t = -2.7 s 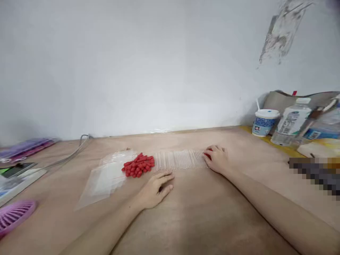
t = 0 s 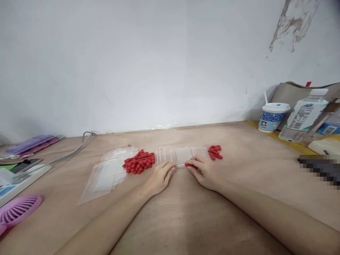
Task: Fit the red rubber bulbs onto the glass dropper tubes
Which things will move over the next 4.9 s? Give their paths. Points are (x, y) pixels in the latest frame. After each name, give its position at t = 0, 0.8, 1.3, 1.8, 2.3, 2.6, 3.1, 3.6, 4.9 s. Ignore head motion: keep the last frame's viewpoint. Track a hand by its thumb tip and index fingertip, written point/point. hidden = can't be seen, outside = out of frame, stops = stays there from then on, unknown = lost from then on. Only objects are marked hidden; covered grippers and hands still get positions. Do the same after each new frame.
left hand: (173, 168)/(179, 167) (177, 174)/(182, 170) (178, 174)/(182, 169) (177, 173)/(180, 170) (175, 169)/(177, 168) (176, 170)/(179, 169) (177, 171)/(181, 168) (177, 174)/(182, 170) (179, 173)/(180, 171)
right hand: (190, 167)/(184, 166) (191, 171)/(186, 172) (190, 174)/(188, 172) (192, 171)/(188, 172) (193, 171)/(188, 170) (191, 168)/(187, 167) (189, 171)/(188, 170) stops

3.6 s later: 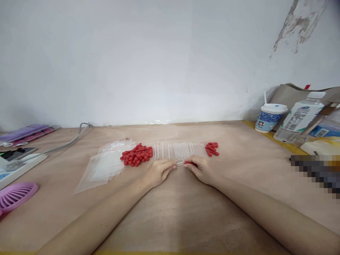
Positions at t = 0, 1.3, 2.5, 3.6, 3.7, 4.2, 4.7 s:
red rubber bulb: (188, 162) (188, 163) (188, 166) (197, 139) (197, 139) (196, 143) (196, 143)
glass dropper tube: (177, 163) (177, 164) (177, 166) (198, 149) (199, 149) (201, 152) (201, 152)
left hand: (174, 167)/(179, 164) (176, 167)/(177, 165) (176, 166)/(178, 169) (175, 166)/(176, 165) (175, 166)/(176, 165) (173, 163)/(173, 162) (179, 147)/(172, 147)
right hand: (186, 164)/(185, 167) (186, 166)/(184, 165) (185, 169)/(184, 168) (194, 141)/(194, 142) (195, 140)/(196, 140) (210, 147)/(214, 148) (211, 148)/(213, 151)

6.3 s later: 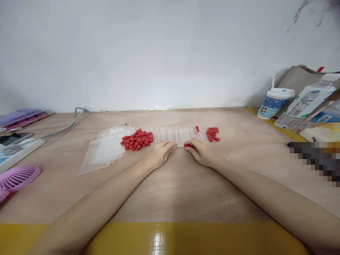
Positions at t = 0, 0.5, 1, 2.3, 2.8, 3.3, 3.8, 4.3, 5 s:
red rubber bulb: (188, 146) (189, 148) (187, 151) (188, 148) (195, 134) (199, 120) (198, 128) stops
glass dropper tube: (177, 146) (179, 148) (178, 150) (178, 149) (183, 141) (201, 130) (202, 136) stops
red rubber bulb: hidden hidden hidden hidden hidden hidden hidden (210, 130) (201, 129)
left hand: (173, 148)/(178, 145) (172, 150)/(179, 147) (172, 151)/(179, 149) (179, 150)/(178, 153) (177, 147)/(179, 140) (177, 147)/(177, 152) (178, 148)/(176, 154) (178, 150)/(178, 152) (178, 135)/(173, 135)
right hand: (188, 147)/(185, 147) (188, 148)/(186, 149) (188, 152)/(184, 151) (185, 150)/(185, 151) (189, 136)/(188, 131) (191, 121)/(197, 121) (207, 127)/(211, 127) (210, 134)/(211, 135) (198, 131)/(197, 133)

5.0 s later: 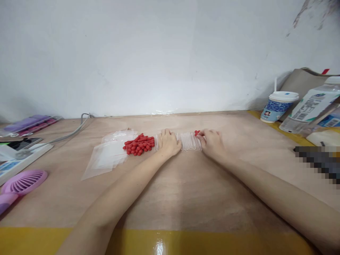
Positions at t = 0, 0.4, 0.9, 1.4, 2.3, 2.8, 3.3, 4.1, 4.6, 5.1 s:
red rubber bulb: (202, 134) (195, 143) (193, 146) (189, 150) (190, 153) (189, 155) (190, 151) (190, 156) (188, 155) (192, 154)
glass dropper tube: hidden hidden (176, 148) (179, 150) (180, 153) (180, 155) (179, 152) (179, 155) stops
left hand: (179, 139)/(175, 140) (179, 138)/(176, 139) (168, 150)/(172, 149) (170, 153)/(177, 150) (171, 155)/(181, 153) (171, 156)/(181, 154) (173, 153)/(178, 151) (176, 156)/(178, 157) stops
right hand: (199, 135)/(199, 137) (194, 144)/(192, 142) (193, 148)/(190, 147) (190, 152)/(185, 151) (190, 154)/(186, 155) (190, 157)/(185, 156) (189, 154)/(187, 153) (188, 157)/(186, 157) (185, 157)/(183, 157) (185, 156)/(185, 157)

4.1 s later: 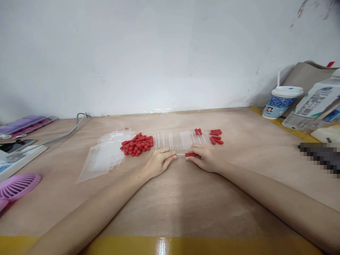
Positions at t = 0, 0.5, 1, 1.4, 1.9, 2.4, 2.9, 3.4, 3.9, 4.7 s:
red rubber bulb: (190, 155) (188, 154) (193, 154) (189, 149) (205, 122) (201, 132) stops
glass dropper tube: (178, 155) (177, 155) (179, 155) (178, 152) (201, 135) (205, 141) stops
red rubber bulb: hidden hidden hidden hidden hidden hidden (216, 132) (212, 124) (202, 130) (189, 150)
glass dropper tube: hidden hidden hidden hidden hidden hidden hidden hidden (171, 132) (178, 150)
left hand: (176, 156)/(178, 157) (178, 156)/(178, 159) (178, 157)/(179, 157) (178, 155)/(179, 154) (178, 156)/(179, 147) (180, 159)/(181, 153) (175, 153)/(174, 152) (174, 137)/(167, 137) (173, 133)/(170, 136) (174, 152)/(177, 152)
right hand: (188, 157)/(186, 156) (185, 157)/(183, 157) (185, 155)/(185, 156) (189, 152)/(188, 149) (200, 123)/(200, 123) (209, 126)/(209, 126) (215, 131)/(216, 133) (214, 125)/(213, 126) (200, 132)/(200, 132) (190, 151)/(185, 150)

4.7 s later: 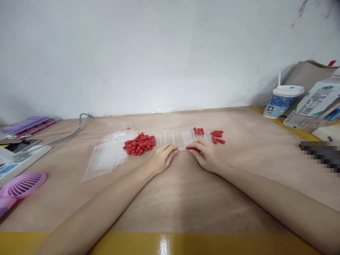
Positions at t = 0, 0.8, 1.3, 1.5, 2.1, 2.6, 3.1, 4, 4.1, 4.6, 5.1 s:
left hand: (175, 151)/(179, 151) (177, 156)/(181, 158) (178, 156)/(180, 159) (178, 156)/(180, 160) (178, 154)/(181, 152) (179, 156)/(180, 155) (179, 155)/(180, 153) (180, 156)/(182, 155) (180, 157)/(182, 156) (181, 157)/(184, 153) (181, 157)/(183, 157)
right hand: (192, 150)/(187, 149) (191, 155)/(186, 155) (190, 156)/(187, 157) (189, 157)/(186, 157) (191, 155)/(187, 152) (189, 154)/(188, 155) (190, 155)/(188, 154) (185, 158)/(184, 157) (184, 158)/(185, 158) (191, 157)/(188, 154) (189, 158)/(186, 156)

